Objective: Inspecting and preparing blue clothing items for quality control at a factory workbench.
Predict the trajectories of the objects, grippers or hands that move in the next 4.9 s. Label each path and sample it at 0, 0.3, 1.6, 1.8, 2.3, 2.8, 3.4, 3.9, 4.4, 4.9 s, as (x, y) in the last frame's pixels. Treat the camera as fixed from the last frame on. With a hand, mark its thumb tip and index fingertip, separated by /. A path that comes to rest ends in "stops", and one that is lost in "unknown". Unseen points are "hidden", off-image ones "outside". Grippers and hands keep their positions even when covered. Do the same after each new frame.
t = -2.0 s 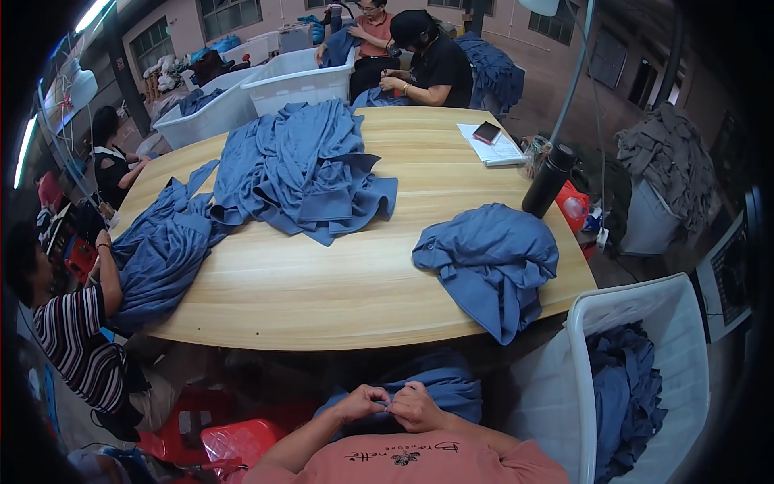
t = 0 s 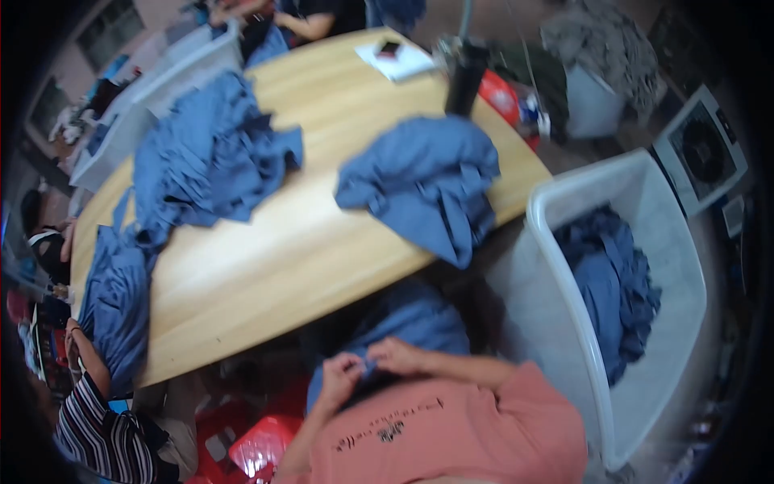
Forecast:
left hand: (360, 370)/(360, 366) (359, 365)/(361, 360) (365, 368)/(363, 366) (348, 359)/(351, 359) (349, 363)/(349, 363) (350, 363)/(352, 363) (351, 371)/(351, 371) (345, 359)/(344, 362) (341, 362)/(339, 361) (352, 379)/(354, 376)
right hand: (369, 368)/(369, 367) (366, 365)/(368, 361) (361, 360)/(362, 358) (367, 369)/(360, 362) (365, 379)/(359, 377) (357, 376)/(348, 368) (371, 390)/(363, 385) (369, 363)/(360, 355) (367, 369)/(362, 368) (367, 381)/(359, 381)

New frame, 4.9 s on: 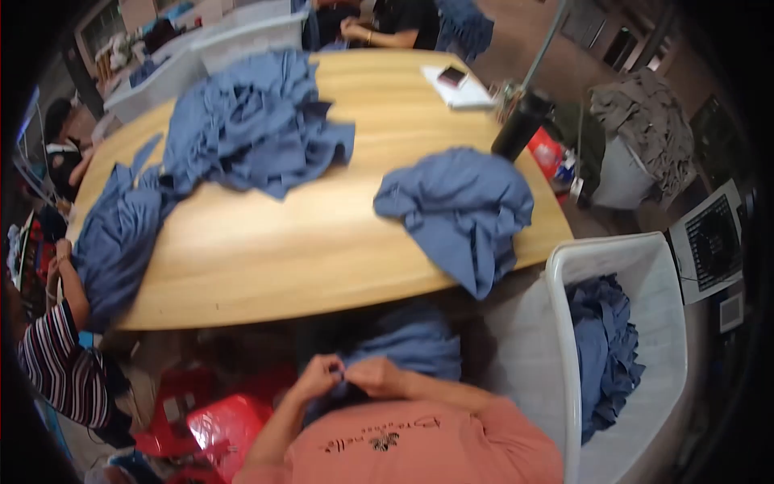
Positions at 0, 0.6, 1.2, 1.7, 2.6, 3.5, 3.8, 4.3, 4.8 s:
left hand: (341, 376)/(344, 373) (348, 372)/(350, 369) (349, 373)/(350, 367) (350, 371)/(350, 367) (355, 364)/(353, 363) (339, 367)/(338, 365) (344, 369)/(343, 365) stops
right hand: (358, 382)/(351, 379) (356, 378)/(353, 377) (354, 369)/(349, 366) (356, 369)/(354, 364) (364, 360)/(368, 361) (352, 378)/(350, 376) (357, 378)/(352, 376) (358, 382)/(352, 380) (359, 375)/(354, 371)

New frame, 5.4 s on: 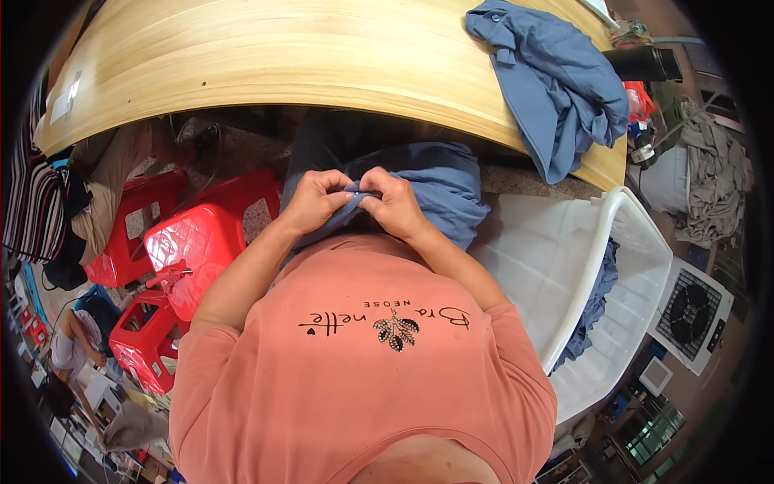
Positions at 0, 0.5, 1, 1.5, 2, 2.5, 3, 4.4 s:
blue shirt: (429, 185) (430, 186) (428, 186) (434, 196) (416, 200) hidden hidden hidden
blue shirt: (548, 122) (548, 122) (548, 122) (548, 122) (547, 127) (485, 169) (384, 174) (292, 202)
blue shirt: (561, 53) (561, 53) (561, 53) (561, 53) (561, 53) (561, 53) (512, 82) (528, 79)
left hand: (351, 196)/(354, 192) (341, 187)/(348, 184) (344, 190)/(350, 188) (292, 190)/(301, 186) (345, 161)/(342, 158) (436, 175)/(439, 149) (243, 234)/(261, 209) (282, 213)/(274, 202)
right hand: (365, 199)/(364, 192) (363, 192)/(366, 191) (363, 188)/(361, 183) (365, 185)/(370, 169) (509, 144)/(516, 137) (415, 215)/(422, 201) (512, 132)/(537, 125) (332, 197)/(318, 184)

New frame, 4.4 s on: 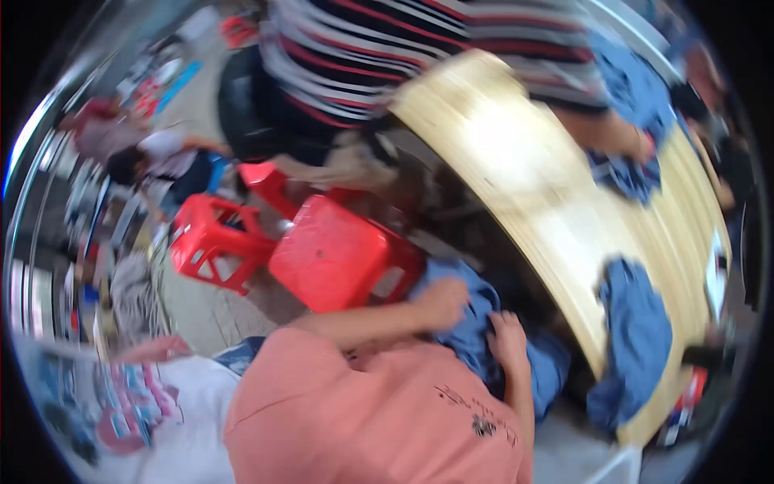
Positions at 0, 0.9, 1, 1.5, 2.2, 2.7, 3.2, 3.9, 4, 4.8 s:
blue shirt: (474, 315) (509, 327) (510, 333) (512, 333) (528, 347) (537, 346) (551, 366) (543, 361) (543, 361) (525, 356)
left hand: (459, 314)/(462, 302) (488, 366)/(485, 362) (484, 359)/(483, 354) (456, 352)/(459, 350) (501, 350)/(505, 348) (507, 350)/(507, 351) (509, 343)/(508, 344) (510, 338)/(515, 336) (510, 337)/(514, 335) (484, 314)/(485, 308)
right hand: (491, 334)/(492, 318) (513, 359)/(513, 347) (523, 349)/(525, 340) (495, 368)/(499, 353) (509, 373)/(512, 366) (515, 367)/(517, 361) (518, 353)/(520, 349) (517, 344)/(519, 344) (518, 344)/(519, 345) (495, 338)/(495, 334)

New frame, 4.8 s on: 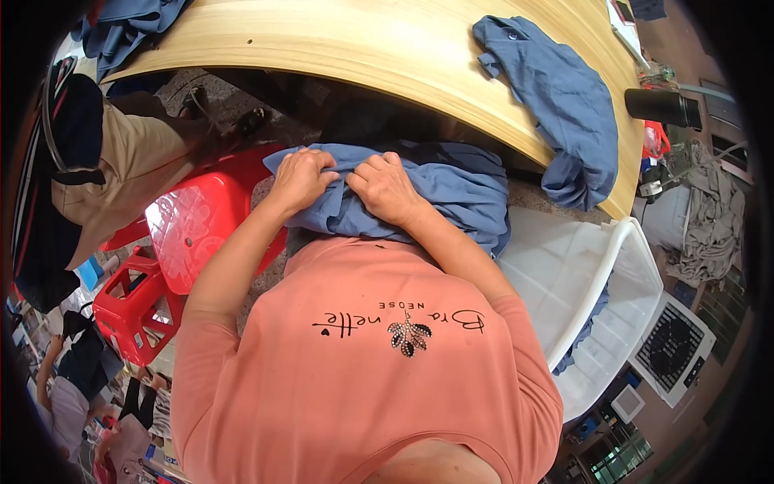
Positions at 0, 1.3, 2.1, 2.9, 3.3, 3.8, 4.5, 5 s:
blue shirt: (405, 188) (412, 191) (428, 196) (434, 183) (431, 187) (432, 187) (441, 184) (441, 176)
left hand: (330, 173)/(327, 166) (327, 186)/(327, 173) (328, 195)/(329, 190) (327, 177)/(332, 179) (326, 187)/(329, 182) (329, 184)/(331, 180) (329, 166)/(327, 160) (310, 175)/(310, 171)
right hand: (359, 189)/(356, 185) (358, 201)/(356, 199) (348, 204)/(352, 201) (335, 192)/(334, 186) (340, 192)/(340, 183) (341, 188)/(347, 188) (368, 168)/(373, 164) (329, 200)/(329, 195)

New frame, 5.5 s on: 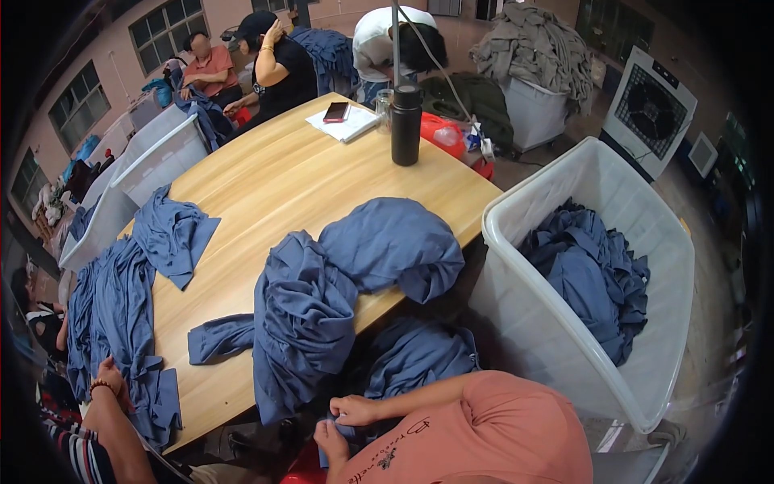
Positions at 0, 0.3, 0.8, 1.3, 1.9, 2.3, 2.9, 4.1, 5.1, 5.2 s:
blue shirt: (405, 369) (403, 368) (404, 368) (403, 369) (399, 369) (404, 367) (400, 370) (369, 408) (375, 410) (375, 410)
blue shirt: (389, 242) (389, 242) (389, 242) (389, 242) (389, 242) (389, 242) (389, 242) (389, 242) (471, 330) (469, 341)
left hand: (329, 422)/(333, 423) (326, 419)/(332, 420) (337, 442)/(339, 437) (342, 430)/(347, 428) (338, 431)/(342, 432) (335, 433)/(342, 429) (341, 436)/(345, 432) (333, 447)/(332, 445) (376, 343)/(355, 302) (407, 361)/(386, 314)
right hand: (341, 423)/(337, 413) (346, 422)/(341, 417) (350, 437)/(348, 438) (356, 445)/(355, 440) (352, 440)/(344, 436) (352, 439)/(345, 435) (352, 440)/(343, 438) (360, 368)/(347, 358) (503, 317)/(473, 307) (510, 328)/(475, 325)

